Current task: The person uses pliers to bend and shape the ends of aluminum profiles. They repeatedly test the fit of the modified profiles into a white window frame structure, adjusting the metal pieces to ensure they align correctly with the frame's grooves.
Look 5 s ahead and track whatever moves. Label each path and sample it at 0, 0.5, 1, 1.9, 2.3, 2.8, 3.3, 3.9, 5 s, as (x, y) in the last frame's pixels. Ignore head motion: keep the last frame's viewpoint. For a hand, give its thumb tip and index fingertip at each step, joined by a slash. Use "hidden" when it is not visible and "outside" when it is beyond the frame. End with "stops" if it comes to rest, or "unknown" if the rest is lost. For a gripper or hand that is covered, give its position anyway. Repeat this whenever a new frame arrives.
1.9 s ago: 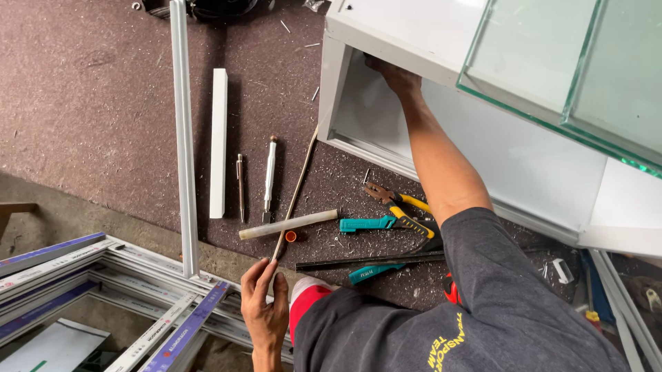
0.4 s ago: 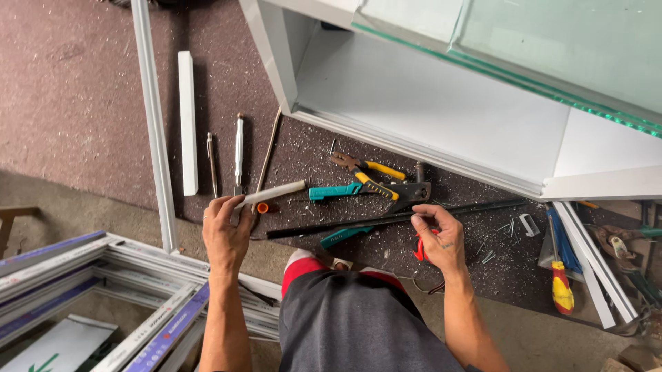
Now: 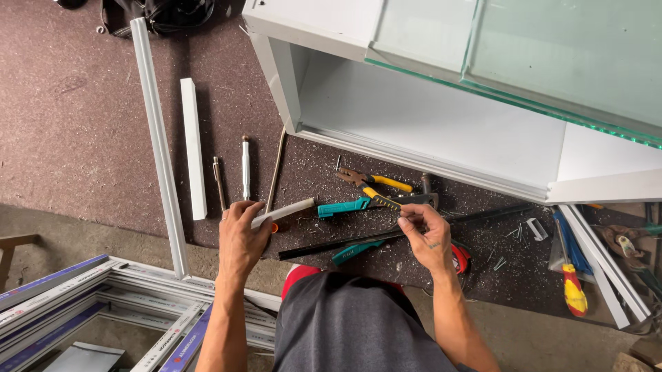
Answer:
yellow-handled pliers: (373, 186) (373, 186) (373, 186) (373, 186) (373, 186) (373, 186) (370, 173) (420, 224) (389, 205)
short white aluminum channel profile: (607, 260) (607, 260) (607, 260) (602, 262) (474, 243) hidden (340, 227) (361, 236) (395, 172)
left hand: (268, 219)/(260, 202) (289, 215)/(288, 198) (251, 200)/(245, 188) (352, 207)/(356, 195) (405, 241)/(405, 207) (285, 232)/(280, 191) (317, 192)/(311, 174) (350, 196)/(344, 180) (347, 185)/(340, 162)
right hand: (400, 219)/(402, 209) (393, 215)/(394, 210) (409, 231)/(410, 224) (584, 251)/(604, 246) (475, 262)/(501, 254) (398, 219)/(400, 204) (367, 197)/(382, 163) (400, 249)/(411, 236) (390, 237)/(422, 192)

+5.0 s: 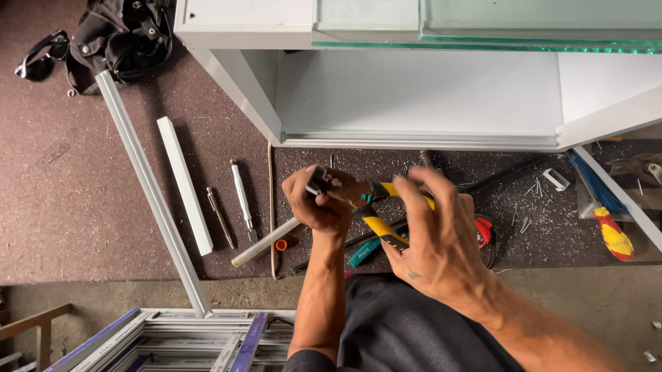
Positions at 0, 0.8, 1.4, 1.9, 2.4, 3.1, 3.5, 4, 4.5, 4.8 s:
yellow-handled pliers: (374, 205) (371, 190) (328, 242) (316, 233) (330, 224) (356, 232) (325, 226) (325, 213) (333, 211) (334, 213)
short white aluminum channel profile: (319, 182) (323, 168) (264, 195) (254, 197) (286, 163) (310, 179) (277, 154) (267, 158) (286, 153) (289, 151)
left hand: (325, 195)/(315, 173) (319, 183)/(316, 162) (259, 196)/(267, 169) (256, 202)/(273, 175) (287, 186)/(294, 166) (310, 192)/(307, 180) (285, 166)/(290, 149) (275, 172)/(287, 147) (293, 177)/(301, 159) (294, 178)/(301, 157)
right hand: (381, 237)/(398, 185) (384, 224)/(389, 160) (352, 259)/(334, 266) (335, 236)/(333, 258) (345, 219)/(311, 247) (373, 221)/(348, 252) (332, 235)/(303, 241) (339, 238)/(299, 230) (349, 241)/(303, 232) (349, 235)/(307, 233)

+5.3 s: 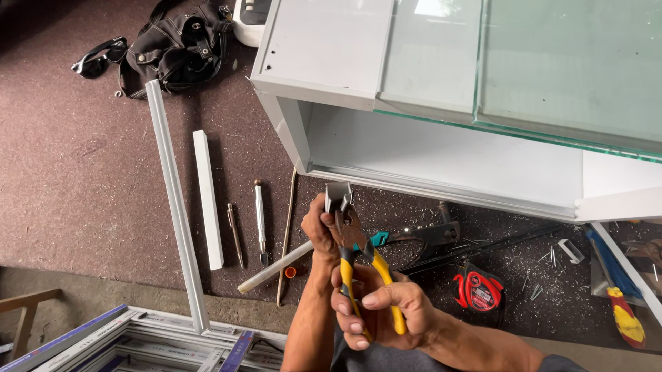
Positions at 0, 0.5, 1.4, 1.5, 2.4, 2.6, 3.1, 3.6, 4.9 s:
yellow-handled pliers: (360, 257) (372, 258) (365, 265) (362, 269) (360, 272) (368, 278) (342, 288) (333, 266) (358, 268)
short white aluminum channel profile: (337, 198) (345, 204) (345, 200) (342, 204) (330, 213) (329, 217) (298, 205) (292, 210) (315, 215)
left hand: (329, 212)/(337, 196) (334, 212)/(343, 203) (343, 216)/(336, 196) (347, 215)/(336, 197) (325, 227)/(333, 210) (322, 228)/(334, 216) (288, 206)/(298, 188) (289, 224)/(301, 198) (317, 223)/(327, 216)
right hand: (372, 300)/(338, 282) (391, 297)/(350, 279) (370, 313)/(335, 288) (372, 320)/(331, 292) (383, 321)/(330, 294) (394, 321)/(341, 296) (360, 322)/(319, 299) (344, 299)/(309, 285) (382, 306)/(338, 293)

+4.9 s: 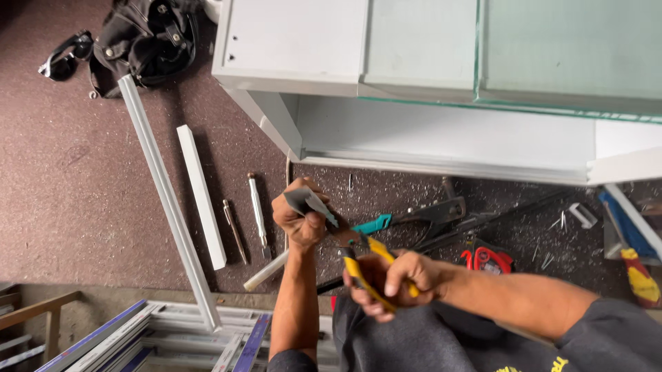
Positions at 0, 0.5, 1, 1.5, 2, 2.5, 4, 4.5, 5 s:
yellow-handled pliers: (363, 255) (334, 250) (342, 251) (337, 249) (342, 257) (342, 257) (340, 252) (340, 256) (351, 254)
short white aluminum channel profile: (312, 205) (285, 194) (291, 203) (283, 197) (287, 223) (288, 230) (276, 208) (272, 231) (288, 227)
left hand: (315, 214)/(326, 203) (278, 202)/(297, 189) (284, 217)/(309, 200) (273, 204)/(296, 189) (277, 237)/(300, 214) (287, 241)/(310, 221) (286, 224)/(307, 209) (281, 238)/(305, 220) (296, 232)/(316, 218)
right hand: (391, 292)/(345, 283) (349, 284)/(316, 262) (352, 281)/(323, 266) (360, 283)/(325, 270) (356, 283)/(322, 271) (351, 278)/(331, 276) (357, 283)/(322, 274) (357, 286)/(326, 274) (376, 281)/(343, 276)

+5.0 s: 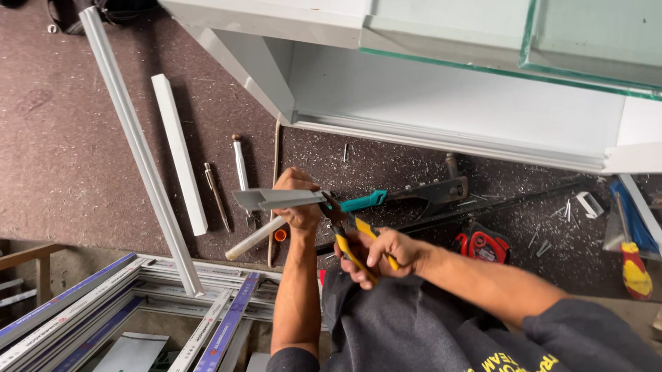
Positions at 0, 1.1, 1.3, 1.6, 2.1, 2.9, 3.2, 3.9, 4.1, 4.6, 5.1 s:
yellow-handled pliers: (350, 228) (339, 223) (347, 226) (340, 229) (325, 241) (334, 246) (348, 254) (366, 218) (364, 216) (356, 168) (364, 166)
short white aluminum channel profile: (282, 198) (258, 158) (266, 158) (211, 135) (158, 198) (142, 197) (137, 157) (215, 157) (223, 160) (235, 160) (368, 159)
left hand: (291, 206)/(313, 188) (286, 186)/(306, 174) (294, 189)/(312, 176) (254, 172)/(287, 163) (225, 212)/(269, 187) (222, 226)/(267, 196) (176, 179)/(197, 146) (214, 174)/(249, 154) (226, 181)/(262, 164) (262, 193)/(285, 172) (404, 179)/(400, 155)
right hand: (374, 258)/(339, 251) (353, 255)/(326, 241) (366, 260)/(334, 247) (359, 271)/(318, 236) (347, 278)/(301, 247) (360, 294)/(314, 270) (374, 297)/(323, 261) (378, 262)/(343, 223) (377, 258)/(340, 221) (360, 198)/(354, 157) (446, 199)/(444, 186)

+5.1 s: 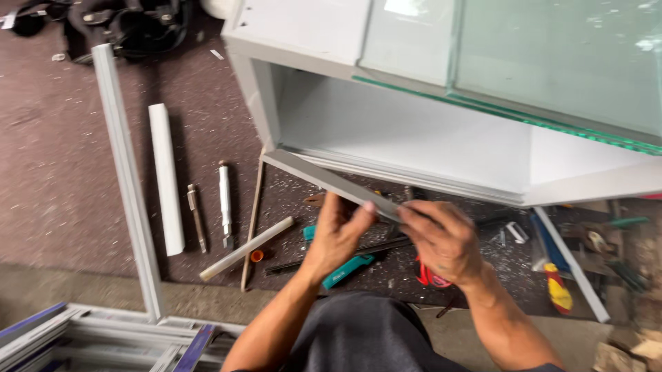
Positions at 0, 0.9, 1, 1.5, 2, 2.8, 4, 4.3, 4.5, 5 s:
short white aluminum channel profile: (341, 187) (542, 142) (536, 140) (485, 132) (465, 137) (280, 221) (350, 216) (345, 220) (342, 218) (333, 213)
left hand: (371, 202)/(366, 185) (510, 134)/(506, 141) (499, 135)/(495, 140) (454, 126)/(461, 145) (424, 127)/(435, 151) (229, 228)/(243, 197) (369, 259)/(363, 235) (366, 262)/(355, 241) (359, 263)/(349, 240) (348, 258)/(338, 234)
right hand: (403, 224)/(401, 209) (591, 167)/(611, 147) (585, 163)/(603, 143) (556, 152)/(566, 138) (536, 154)/(537, 145) (368, 240)/(373, 213) (370, 240)/(372, 231) (369, 248)/(369, 238) (356, 255)/(366, 236) (345, 249)/(353, 225)

